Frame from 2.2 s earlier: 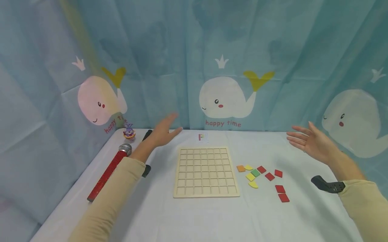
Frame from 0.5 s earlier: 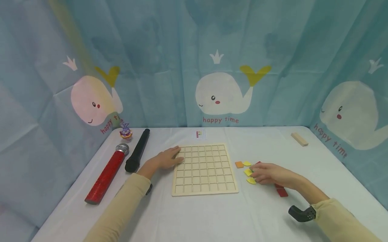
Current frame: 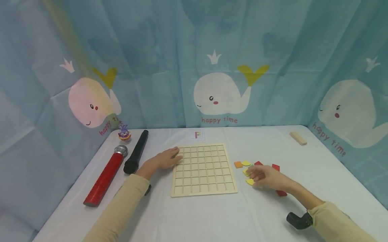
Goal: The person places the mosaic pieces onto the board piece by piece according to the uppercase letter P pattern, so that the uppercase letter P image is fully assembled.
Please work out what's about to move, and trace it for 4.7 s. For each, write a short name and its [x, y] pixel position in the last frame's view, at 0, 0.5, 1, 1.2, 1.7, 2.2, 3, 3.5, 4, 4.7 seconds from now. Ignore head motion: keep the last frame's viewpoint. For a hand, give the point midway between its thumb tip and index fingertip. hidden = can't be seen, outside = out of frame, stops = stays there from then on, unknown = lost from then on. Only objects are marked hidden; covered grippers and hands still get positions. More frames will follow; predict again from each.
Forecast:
yellow quarter-circle tile: [250, 182] [250, 182] [254, 182] [254, 181] [251, 169] [244, 164] [237, 160] [227, 155] [220, 152] [214, 152]
right hand: [247, 181] [247, 183] [248, 184] [248, 183] [246, 171] [240, 165] [235, 155] [225, 153] [217, 152] [212, 152]

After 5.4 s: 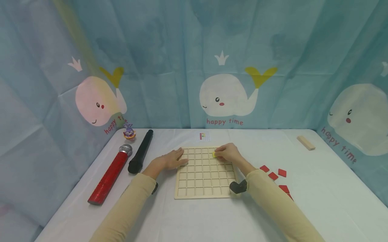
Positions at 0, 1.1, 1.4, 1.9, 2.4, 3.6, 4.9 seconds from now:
right hand: [211, 154] [210, 152] [211, 152] [232, 147] [239, 155] [242, 170] [237, 168]

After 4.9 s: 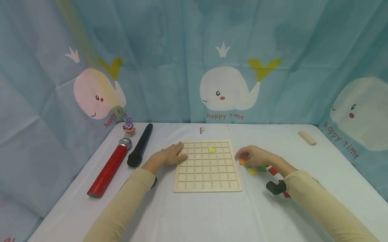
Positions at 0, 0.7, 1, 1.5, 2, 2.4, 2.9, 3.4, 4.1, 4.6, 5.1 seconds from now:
orange square tile: [243, 162] [243, 156] [238, 149] [227, 143] [217, 146] [211, 149] [206, 150] stops
right hand: [237, 163] [239, 158] [235, 149] [225, 144] [214, 146] [209, 148] [204, 149] [203, 148] [202, 146] [213, 140] [228, 138]

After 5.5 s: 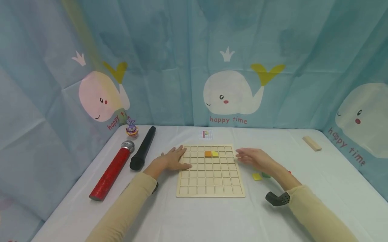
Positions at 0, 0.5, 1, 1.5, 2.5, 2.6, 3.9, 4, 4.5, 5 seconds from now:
yellow square tile: [256, 177] [256, 177] [256, 177] [258, 178] [259, 173] [259, 172] [244, 161] [243, 161] [233, 159] [226, 159]
right hand: [236, 151] [240, 162] [247, 173] [252, 179] [255, 174] [255, 173] [242, 161] [240, 161] [231, 159] [224, 159]

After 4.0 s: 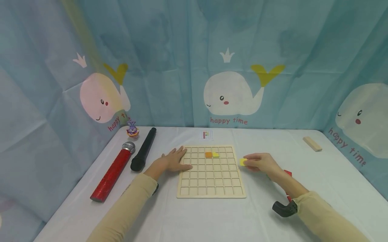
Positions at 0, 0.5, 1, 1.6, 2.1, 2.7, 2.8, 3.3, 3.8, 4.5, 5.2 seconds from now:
yellow square tile: [243, 162] [233, 160] [226, 160] [222, 160] [219, 160] stops
right hand: [241, 161] [231, 159] [224, 160] [220, 159] [216, 159] [214, 160] [214, 159] [216, 156] [223, 151] [236, 151] [250, 159]

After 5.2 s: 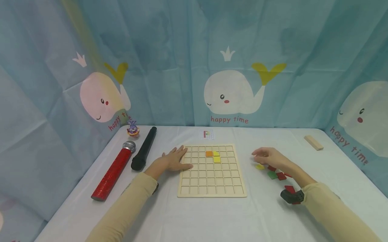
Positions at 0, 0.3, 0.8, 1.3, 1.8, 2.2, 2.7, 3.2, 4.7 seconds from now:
yellow quarter-circle tile: [259, 167] [259, 167] [259, 165] [260, 163] [259, 156] [255, 158] [250, 157] [240, 161] [219, 165]
right hand: [250, 158] [253, 163] [255, 166] [256, 164] [256, 157] [253, 157] [247, 156] [237, 159] [216, 164]

